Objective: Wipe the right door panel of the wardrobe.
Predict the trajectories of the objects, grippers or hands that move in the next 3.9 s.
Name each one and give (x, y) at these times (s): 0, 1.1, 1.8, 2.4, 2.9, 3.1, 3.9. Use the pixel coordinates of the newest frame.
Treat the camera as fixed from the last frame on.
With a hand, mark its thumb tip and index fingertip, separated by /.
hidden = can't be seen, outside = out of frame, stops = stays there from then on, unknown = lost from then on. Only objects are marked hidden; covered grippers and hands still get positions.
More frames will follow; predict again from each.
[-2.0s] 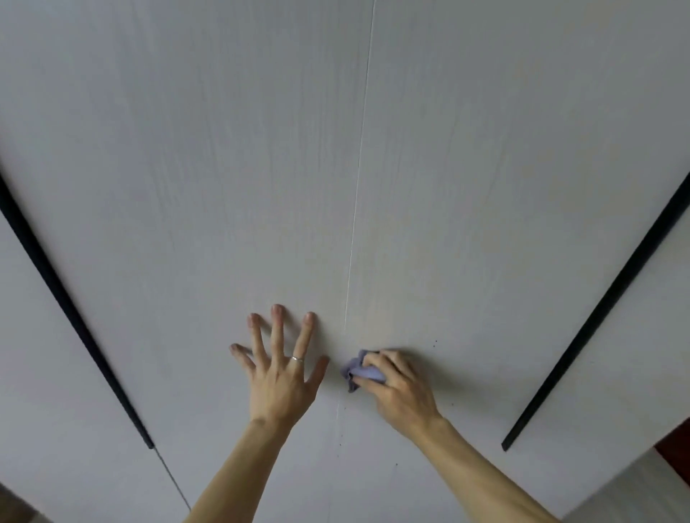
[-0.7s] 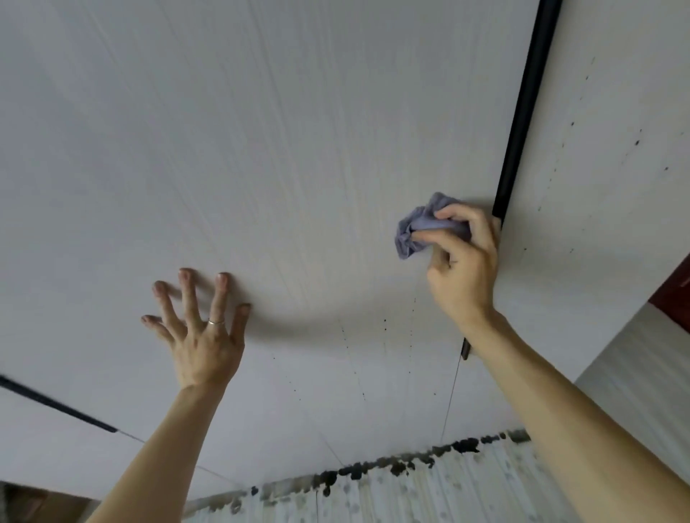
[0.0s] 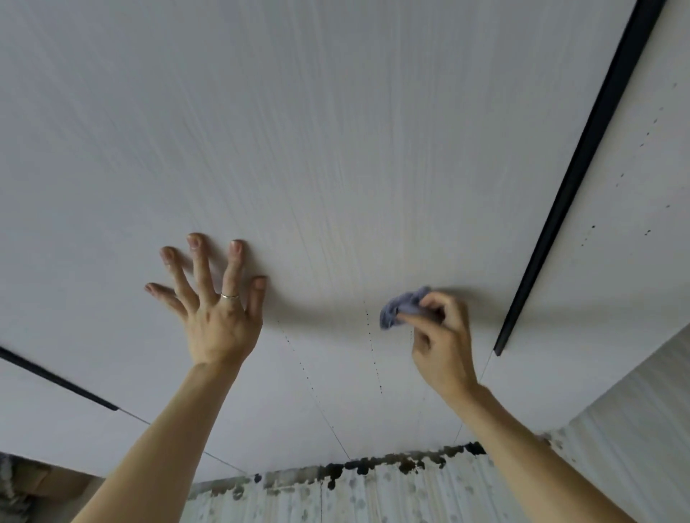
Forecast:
purple cleaning cloth: (408, 308) (310, 344) (284, 311) (319, 356) (356, 378) (398, 329) (436, 321)
left hand: (258, 274)/(232, 236) (264, 336)/(250, 318) (258, 357)/(237, 341) (260, 359)/(238, 337) (280, 359)/(259, 339) (280, 363)/(259, 342) (281, 370)/(258, 342)
right hand: (427, 323)/(403, 309) (332, 354)/(302, 343) (301, 316)/(278, 311) (333, 355)/(314, 354) (368, 380)/(350, 374) (414, 343)/(398, 328) (447, 338)/(435, 323)

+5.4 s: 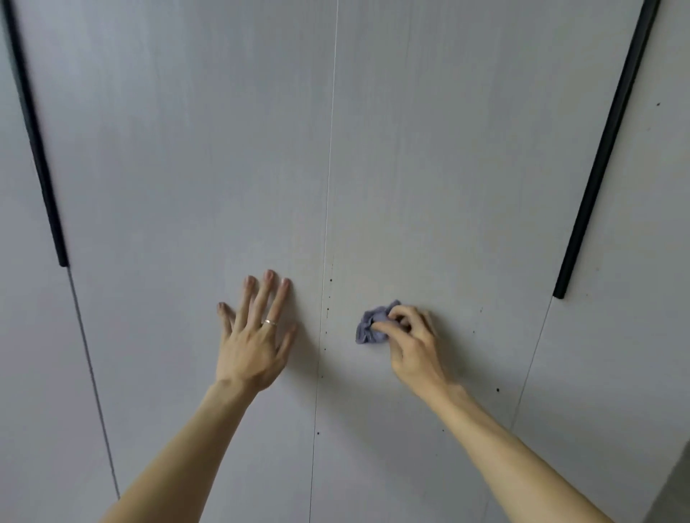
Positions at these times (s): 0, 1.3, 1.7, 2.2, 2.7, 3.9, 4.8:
purple cleaning cloth: (379, 324) (264, 201) (339, 207) (353, 277) (426, 270) (487, 294) (519, 365)
left hand: (292, 326)/(279, 282) (243, 363)/(233, 308) (234, 364)/(224, 312) (296, 357)/(286, 304) (330, 332)/(307, 283) (372, 336)/(347, 282) (370, 338)/(347, 284)
right hand: (398, 330)/(376, 321) (282, 217)/(260, 202) (361, 218)/(337, 203) (373, 294)/(351, 277) (444, 290)/(422, 274) (506, 315)/(484, 296) (513, 384)/(510, 362)

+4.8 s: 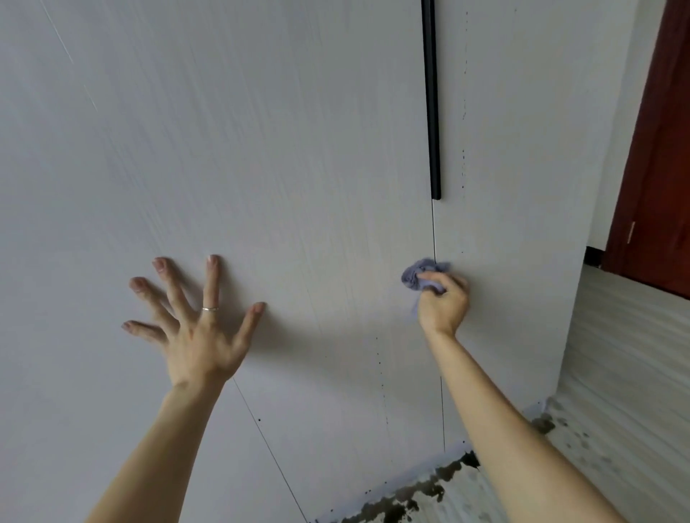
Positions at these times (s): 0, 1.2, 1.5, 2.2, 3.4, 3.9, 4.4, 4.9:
purple cleaning cloth: (426, 276) (330, 371) (246, 272) (228, 366) (328, 412) (404, 383) (393, 407) (321, 453)
left hand: (261, 310)/(212, 261) (256, 302)/(213, 258) (205, 388)/(160, 348) (220, 440)/(186, 401) (292, 427)/(268, 398) (293, 428)/(268, 398) (269, 462)/(266, 423) (277, 467)/(264, 427)
right hand: (426, 296)/(418, 276) (336, 377)/(322, 380) (269, 284)/(241, 268) (236, 364)/(219, 365) (342, 427)/(323, 415) (399, 399)/(400, 385) (392, 420)/(385, 414) (324, 465)/(317, 465)

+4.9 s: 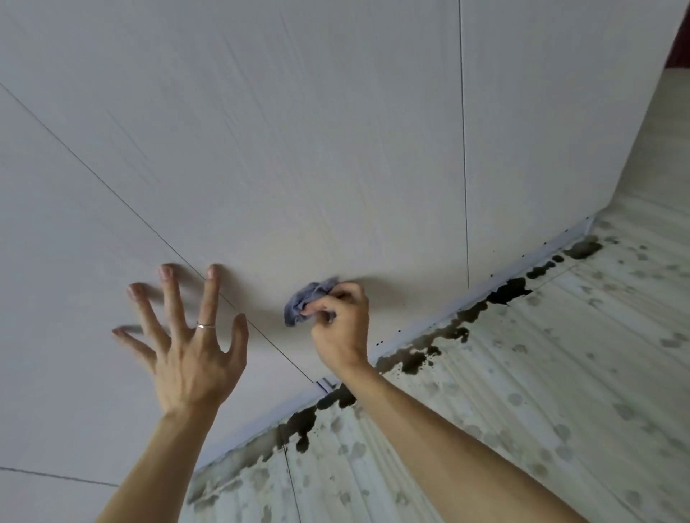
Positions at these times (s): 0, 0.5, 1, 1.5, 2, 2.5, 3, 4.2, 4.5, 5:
purple cleaning cloth: (310, 301) (410, 290) (431, 302) (326, 379) (414, 297) (317, 281) (286, 317) (313, 333) (378, 308) (271, 332)
left hand: (243, 318)/(209, 267) (262, 306)/(213, 271) (259, 301)/(212, 273) (259, 315)/(220, 280) (260, 325)/(229, 283) (238, 346)/(186, 304) (235, 346)/(182, 307) (222, 375)/(178, 332) (241, 377)/(203, 328) (234, 384)/(204, 329)
right hand: (317, 315)/(305, 314) (411, 305)/(407, 298) (433, 312)/(436, 295) (328, 378)/(324, 372) (413, 305)/(413, 295) (309, 278)/(323, 271) (307, 331)/(272, 321) (331, 348)/(304, 341) (379, 304)/(378, 297) (273, 343)/(263, 327)

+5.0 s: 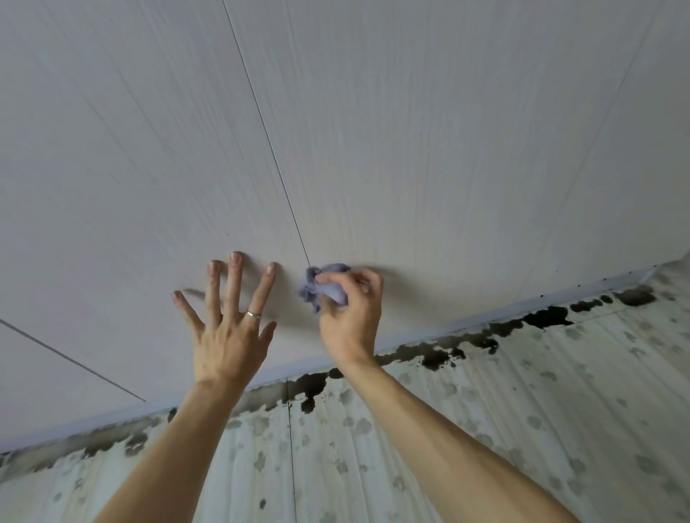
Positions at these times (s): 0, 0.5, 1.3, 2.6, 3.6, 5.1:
purple cleaning cloth: (326, 286) (418, 274) hidden hidden hidden hidden
left hand: (270, 329)/(262, 264) (294, 289)/(292, 245) unknown
right hand: (323, 297)/(320, 278) (413, 281)/(423, 259) unknown

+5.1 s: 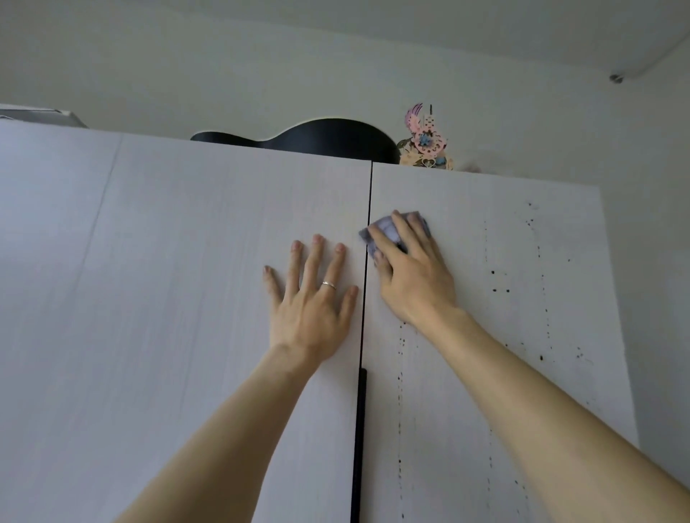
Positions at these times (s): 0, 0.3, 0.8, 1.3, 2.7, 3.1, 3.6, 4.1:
purple cleaning cloth: (394, 233) (403, 280) (455, 267) (487, 304) (548, 325) (573, 281) (547, 307) (522, 342)
left hand: (351, 284)/(335, 240) (347, 335)/(340, 287) (356, 349)/(347, 304) (355, 346)/(348, 300) (353, 360)/(340, 303) (360, 361)/(348, 304) (350, 362)/(346, 309) (369, 418)/(342, 371)
right hand: (381, 253)/(375, 224) (390, 300)/(384, 265) (443, 282)/(439, 252) (480, 325)/(469, 291) (532, 343)/(525, 307) (551, 292)/(551, 262) (527, 322)/(525, 290) (503, 360)/(500, 323)

